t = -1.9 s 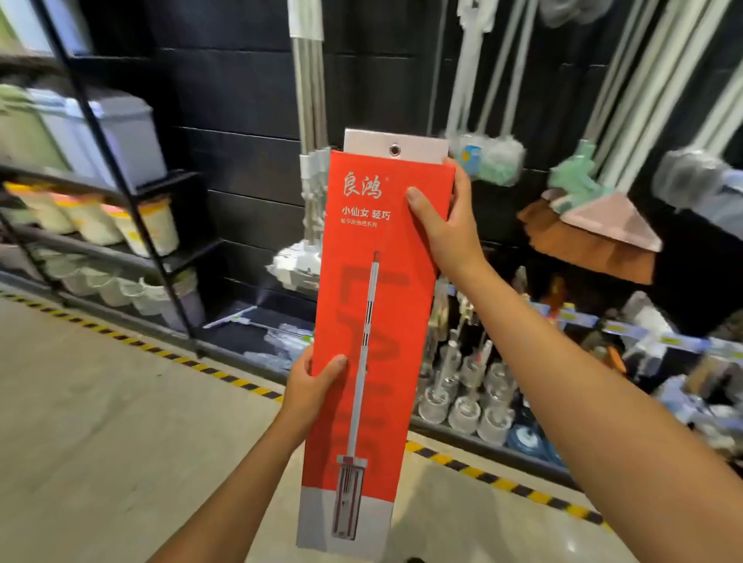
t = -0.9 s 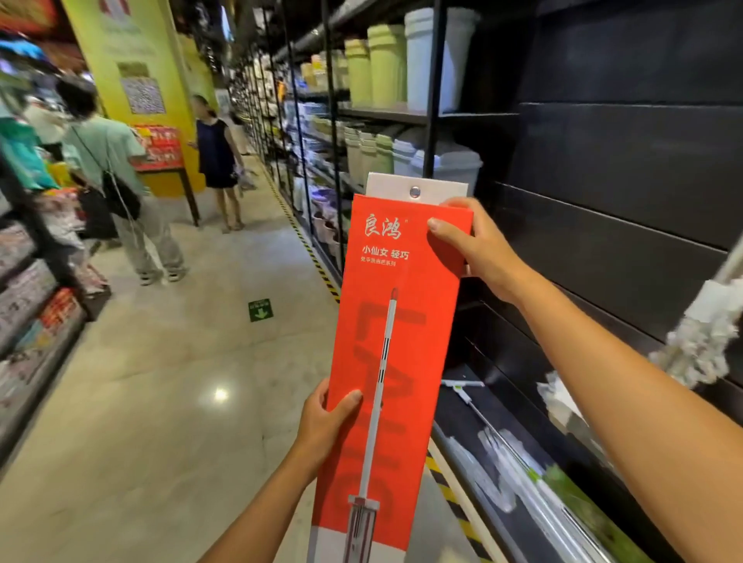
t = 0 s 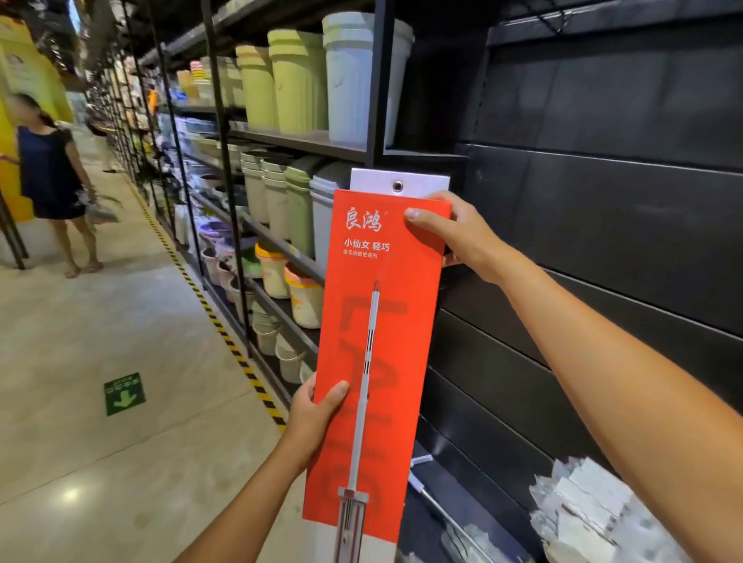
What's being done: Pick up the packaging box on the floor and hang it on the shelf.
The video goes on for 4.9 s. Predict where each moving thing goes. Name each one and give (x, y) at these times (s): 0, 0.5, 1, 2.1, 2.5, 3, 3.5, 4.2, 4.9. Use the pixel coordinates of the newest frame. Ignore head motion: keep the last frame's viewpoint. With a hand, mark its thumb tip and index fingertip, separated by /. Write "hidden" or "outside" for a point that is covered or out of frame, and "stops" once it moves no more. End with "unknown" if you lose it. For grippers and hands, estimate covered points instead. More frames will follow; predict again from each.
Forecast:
red and white mop box: (370, 371) (443, 264) (445, 178) (447, 131) (460, 143) (485, 152) (497, 159) (499, 158) (508, 264)
left hand: (354, 381)/(346, 371) (422, 296)/(419, 295) (438, 206)/(443, 206) (443, 154)/(454, 157) (455, 163)/(466, 165) (479, 164)/(490, 170) (492, 168)/(501, 173) (489, 213)/(477, 190) (550, 552)/(578, 504)
right hand: (409, 207)/(417, 205) (475, 152)/(485, 153) (483, 61)/(500, 50) outside (498, 18)/outside (529, 39)/(554, 20) (538, 51)/(554, 46) (528, 200)/(566, 175) outside

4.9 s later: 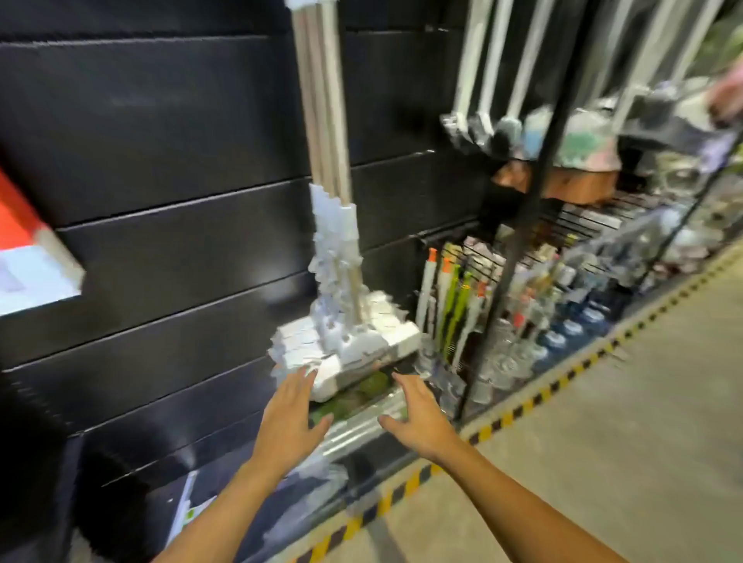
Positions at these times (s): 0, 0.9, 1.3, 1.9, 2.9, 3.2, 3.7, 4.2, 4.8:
left hand: (333, 417)/(313, 371) (727, 413)/(724, 379) outside outside outside outside outside outside outside
right hand: (377, 413)/(394, 373) outside outside outside outside outside outside outside outside

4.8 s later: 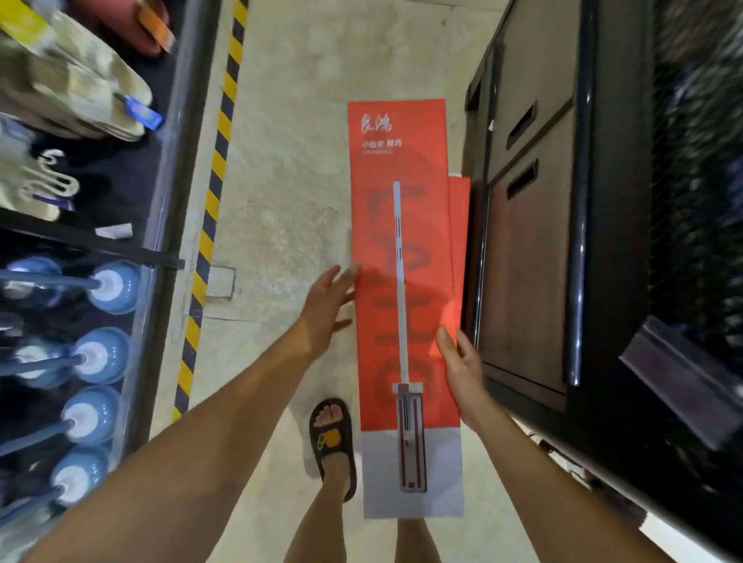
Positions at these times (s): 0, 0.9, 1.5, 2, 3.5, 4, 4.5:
red and white mop box: (404, 304) (298, 379) outside hidden hidden hidden hidden
left hand: (363, 263)/(356, 268) outside/(54, 439) unknown

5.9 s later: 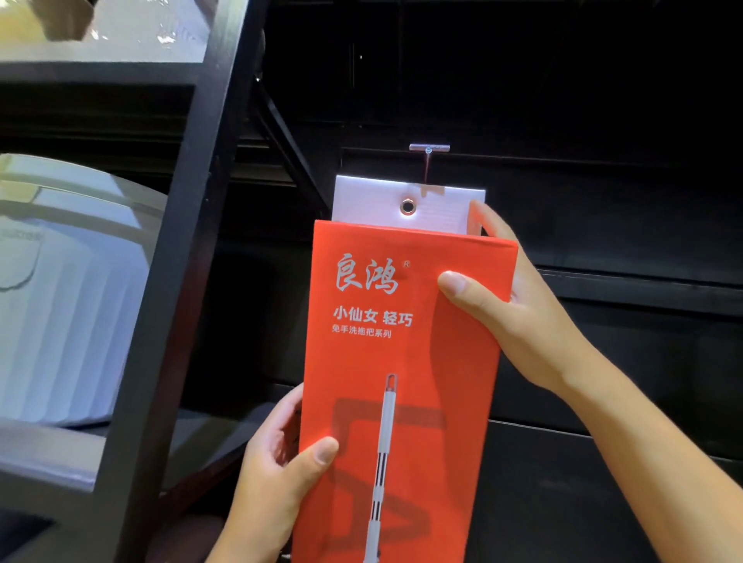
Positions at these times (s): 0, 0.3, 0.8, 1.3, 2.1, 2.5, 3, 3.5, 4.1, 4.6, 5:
red and white mop box: (392, 430) (392, 425) (398, 415) (395, 430) (392, 440) (392, 447) (393, 462) (425, 523) hidden hidden hidden
left hand: (348, 463)/(340, 385) (346, 420)/(339, 368) (353, 404)/(351, 365) (346, 424)/(347, 379) (359, 393)/(367, 386) (363, 409)/(356, 388) outside/(322, 542) outside unknown
right hand: (446, 279)/(468, 194) (441, 255)/(467, 186) (450, 236)/(451, 193) (450, 263)/(447, 232) (423, 286)/(431, 268) (433, 307)/(445, 279) outside/(584, 531) unknown

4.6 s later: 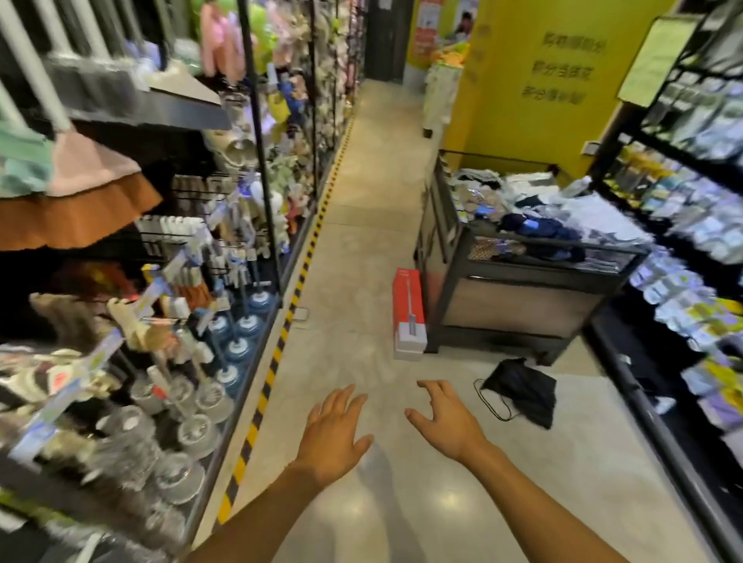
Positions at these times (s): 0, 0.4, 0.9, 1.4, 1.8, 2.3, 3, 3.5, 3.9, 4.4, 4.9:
red and white mop box: (409, 308) (409, 308) (409, 308) (409, 308) (409, 308) (409, 308) (410, 306) (405, 307) (398, 296) (391, 263) (381, 238)
left hand: (377, 424)/(368, 383) (423, 334)/(416, 309) (417, 269)/(409, 253) (396, 244)/(392, 236) (394, 265)/(389, 262) (396, 311)/(390, 314) (404, 316)/(401, 323) (397, 318)/(391, 321) (388, 308)/(381, 309) (384, 250)/(376, 256) (380, 221)/(371, 216)
right hand: (409, 404)/(422, 379) (452, 318)/(461, 306) (446, 252)/(449, 247) (420, 231)/(423, 232) (411, 267)/(411, 266) (414, 310)/(415, 308) (408, 324)/(412, 315) (411, 308)/(416, 312) (406, 286)/(401, 296) (404, 245)/(400, 264) (400, 219)/(395, 229)

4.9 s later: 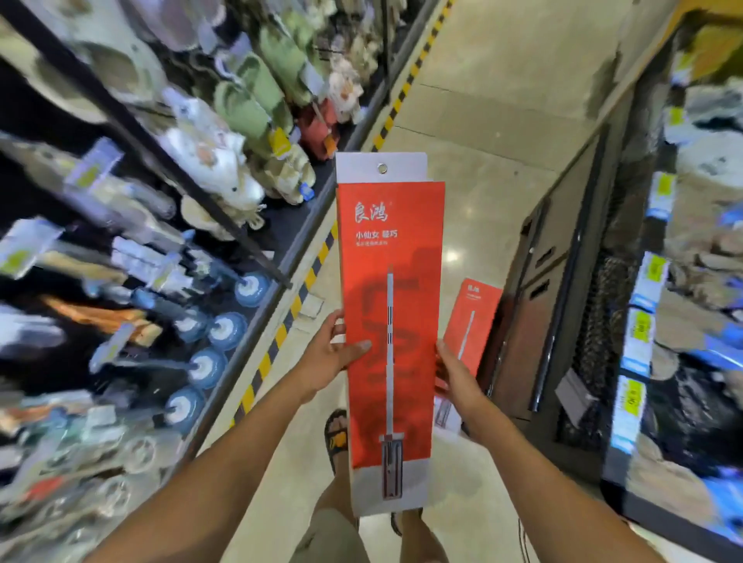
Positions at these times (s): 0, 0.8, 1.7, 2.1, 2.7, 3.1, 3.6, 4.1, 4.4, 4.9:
red and white mop box: (390, 337) outside hidden hidden hidden hidden hidden hidden hidden hidden
left hand: (370, 343)/(358, 311) outside unknown
right hand: (433, 335)/(417, 346) outside unknown

